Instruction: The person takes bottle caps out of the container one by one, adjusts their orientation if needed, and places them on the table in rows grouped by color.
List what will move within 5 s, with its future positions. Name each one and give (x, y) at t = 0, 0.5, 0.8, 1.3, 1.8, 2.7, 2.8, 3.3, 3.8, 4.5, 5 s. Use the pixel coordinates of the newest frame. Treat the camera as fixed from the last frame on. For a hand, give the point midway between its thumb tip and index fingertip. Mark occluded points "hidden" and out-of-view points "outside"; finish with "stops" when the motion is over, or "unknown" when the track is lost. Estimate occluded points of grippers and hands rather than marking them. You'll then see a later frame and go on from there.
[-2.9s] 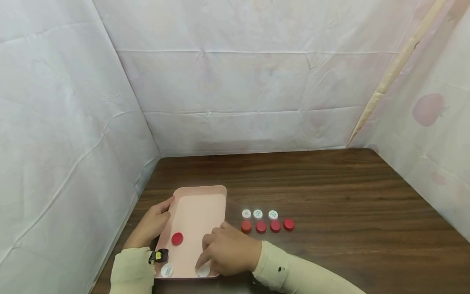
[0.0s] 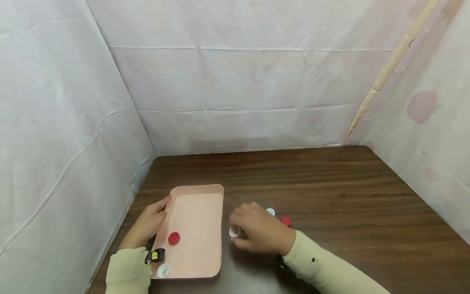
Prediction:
white bottle cap: (234, 233) (251, 224) (267, 216) (282, 209) stops
right hand: (234, 238) (252, 229) (268, 221) (281, 213) (283, 215) (281, 216) (281, 216) (272, 217) (238, 236) (210, 249) (188, 265)

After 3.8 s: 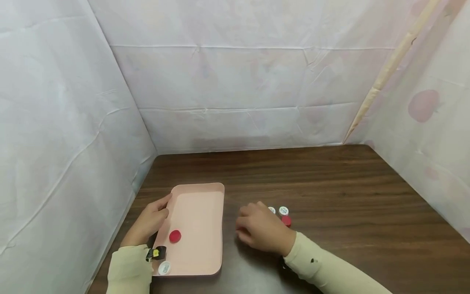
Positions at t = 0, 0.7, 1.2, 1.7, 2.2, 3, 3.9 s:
white bottle cap: (164, 268) (164, 268) (164, 268) (164, 269) (173, 268) (197, 254) (225, 237)
right hand: (238, 234) (209, 247) (187, 262) (165, 272) (177, 271) (193, 261) (217, 244)

